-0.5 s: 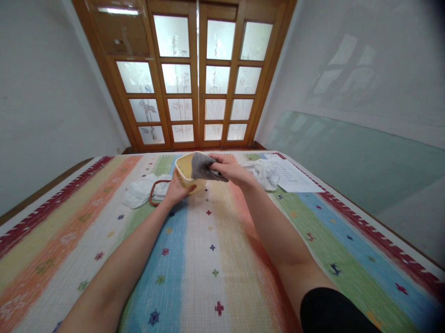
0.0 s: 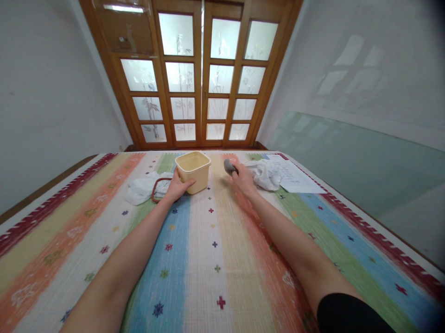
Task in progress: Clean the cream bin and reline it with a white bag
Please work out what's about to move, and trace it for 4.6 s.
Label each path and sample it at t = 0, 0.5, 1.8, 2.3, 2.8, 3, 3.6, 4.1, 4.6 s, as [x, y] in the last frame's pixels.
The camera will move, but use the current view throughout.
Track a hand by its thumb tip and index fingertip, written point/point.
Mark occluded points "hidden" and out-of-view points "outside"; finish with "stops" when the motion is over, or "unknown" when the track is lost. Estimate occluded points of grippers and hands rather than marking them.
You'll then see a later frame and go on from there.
cream plastic bin: [193, 173] [196, 173] [196, 174] [196, 174] [199, 175] [200, 176] [198, 176] [201, 175] [203, 175]
grey cleaning cloth: [230, 167] [232, 173] [262, 189] [268, 188] [273, 193] stops
white plastic bag: [146, 188] [146, 188] [146, 188] [146, 188] [146, 188] [146, 188] [146, 188] [155, 187] [146, 186]
left hand: [194, 181]/[182, 165] [196, 181]/[185, 164] [195, 181]/[184, 164] [195, 182]/[184, 164] [196, 184]/[190, 164] [194, 185]/[192, 165] [185, 184]/[192, 166] [151, 186]/[154, 180] [137, 185]/[136, 187]
right hand: [236, 172]/[230, 165] [227, 178]/[227, 174] [256, 193]/[258, 187] [263, 193]/[266, 191] [223, 193]/[223, 179] [208, 189]/[211, 169] [202, 191]/[203, 171] [203, 190]/[208, 168] [212, 183]/[214, 168]

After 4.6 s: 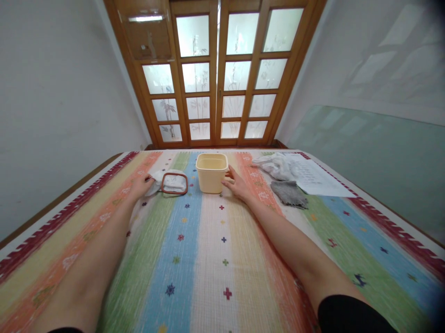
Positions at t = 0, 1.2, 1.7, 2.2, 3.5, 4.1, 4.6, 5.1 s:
white plastic bag: [163, 181] hidden [162, 175] [164, 181] [184, 186] [175, 187] [160, 184] [170, 175]
red-brown bin rim ring: [175, 184] [183, 182] [183, 192] stops
right hand: [223, 181]/[226, 166] [189, 194]/[188, 194] [183, 186]/[194, 165] [198, 176]/[193, 164] [221, 143]/[219, 151] [216, 143]/[209, 155] [188, 172]/[186, 177] [200, 165]/[189, 163]

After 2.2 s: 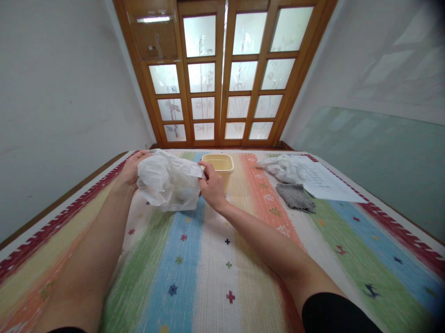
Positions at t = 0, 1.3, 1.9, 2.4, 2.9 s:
white plastic bag: [169, 180] [188, 187] [180, 188] [165, 184] [175, 175]
right hand: [202, 177]/[197, 165] [226, 144]/[224, 152] [221, 144]/[213, 155] [193, 172]/[190, 178] [205, 166]/[193, 164]

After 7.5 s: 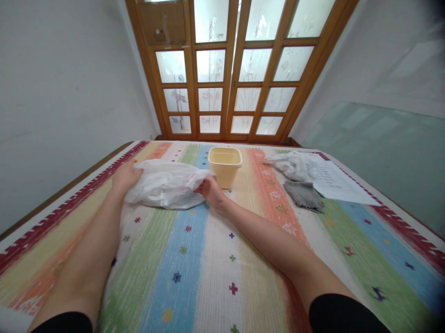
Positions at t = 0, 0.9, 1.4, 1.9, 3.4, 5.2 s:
white plastic bag: [169, 184] [174, 189] [174, 193] [175, 189] [177, 193] [219, 155]
left hand: [142, 170]/[138, 163] [148, 179]/[150, 177] [167, 179]/[167, 181] [149, 187]/[153, 183] [192, 204]/[198, 179] [190, 165]/[191, 165]
right hand: [202, 177]/[193, 179] [207, 168]/[203, 177] [178, 199]/[179, 193] [200, 176]/[201, 180] [207, 204]/[204, 193] [252, 134]/[249, 136]

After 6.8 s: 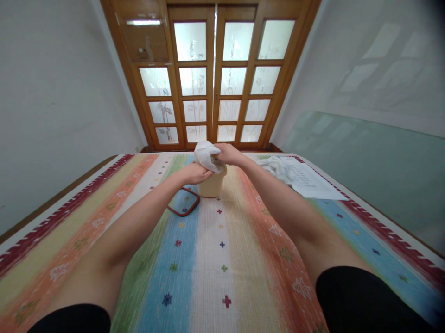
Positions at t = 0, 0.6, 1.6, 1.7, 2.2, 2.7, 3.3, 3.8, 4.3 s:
white plastic bag: [207, 155] [210, 154] [210, 156] [209, 159] [215, 151] [213, 154] [204, 162] [208, 162] [209, 167]
left hand: [214, 171]/[213, 173] [212, 171]/[212, 170] [216, 171]/[209, 178] [216, 172]/[207, 178] [210, 165]/[205, 166] [209, 172]/[210, 169] [194, 150]/[198, 149] [192, 160]/[196, 155] [194, 166]/[195, 163]
right hand: [215, 156]/[210, 155] [213, 149]/[210, 150] [217, 154]/[210, 152] [217, 158]/[210, 156] [221, 151]/[222, 130] [218, 144]/[213, 152] [208, 167]/[207, 168] [221, 148]/[220, 153] [224, 159]/[224, 161]

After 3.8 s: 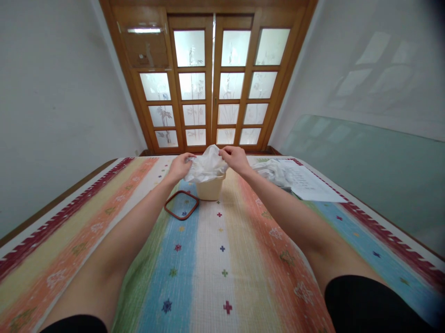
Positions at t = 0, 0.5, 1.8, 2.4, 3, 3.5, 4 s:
white plastic bag: [207, 166] [208, 170] [209, 171] [213, 169] [209, 170] [209, 173] [213, 174]
left hand: [191, 163]/[196, 158] [193, 169]/[195, 166] [193, 158]/[202, 164] [208, 179]/[209, 177] [213, 192]/[216, 193] [214, 191]/[213, 196] [212, 186]/[217, 176]
right hand: [220, 151]/[219, 156] [223, 162]/[223, 164] [227, 169]/[227, 169] [228, 171]/[227, 173] [235, 177]/[234, 180] [226, 180]/[227, 182] [238, 163]/[235, 164]

